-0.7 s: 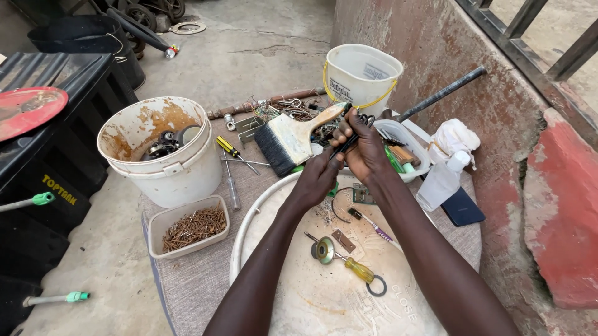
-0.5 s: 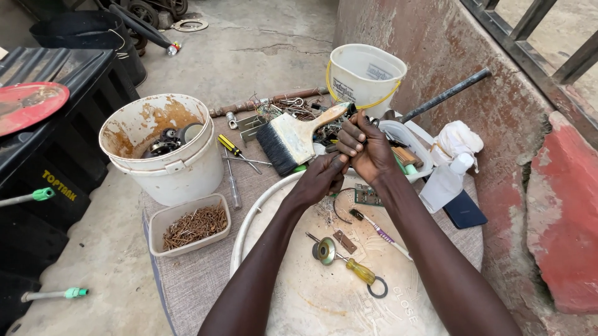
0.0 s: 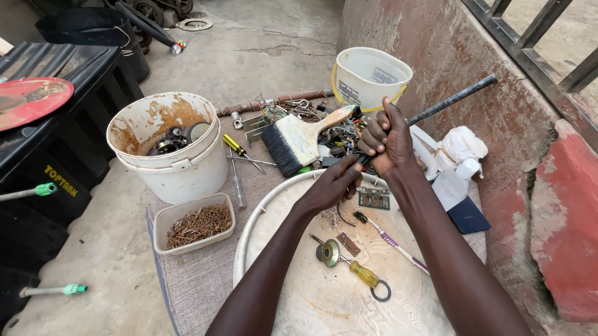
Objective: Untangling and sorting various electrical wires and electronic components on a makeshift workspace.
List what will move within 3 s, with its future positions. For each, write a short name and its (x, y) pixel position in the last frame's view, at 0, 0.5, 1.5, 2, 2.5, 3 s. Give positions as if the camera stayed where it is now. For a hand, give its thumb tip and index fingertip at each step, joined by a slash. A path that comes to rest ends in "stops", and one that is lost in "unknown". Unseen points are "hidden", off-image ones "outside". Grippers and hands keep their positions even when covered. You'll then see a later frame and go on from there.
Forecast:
wide paintbrush with wooden handle: (299, 140) (299, 140) (299, 140) (297, 137) (291, 100) (268, 155)
small black cable bundle: (367, 155) (376, 133) (380, 71) hidden hidden hidden
left hand: (357, 165)/(366, 163) (354, 161)/(362, 170) (322, 160)/(314, 156) (324, 164)/(316, 159) (337, 153)/(331, 156) (306, 141)/(306, 142)
right hand: (385, 99)/(387, 127) (397, 102)/(375, 116) (381, 83)/(379, 77) (323, 132)/(318, 127) (325, 107)/(323, 97) (297, 143)/(298, 149)

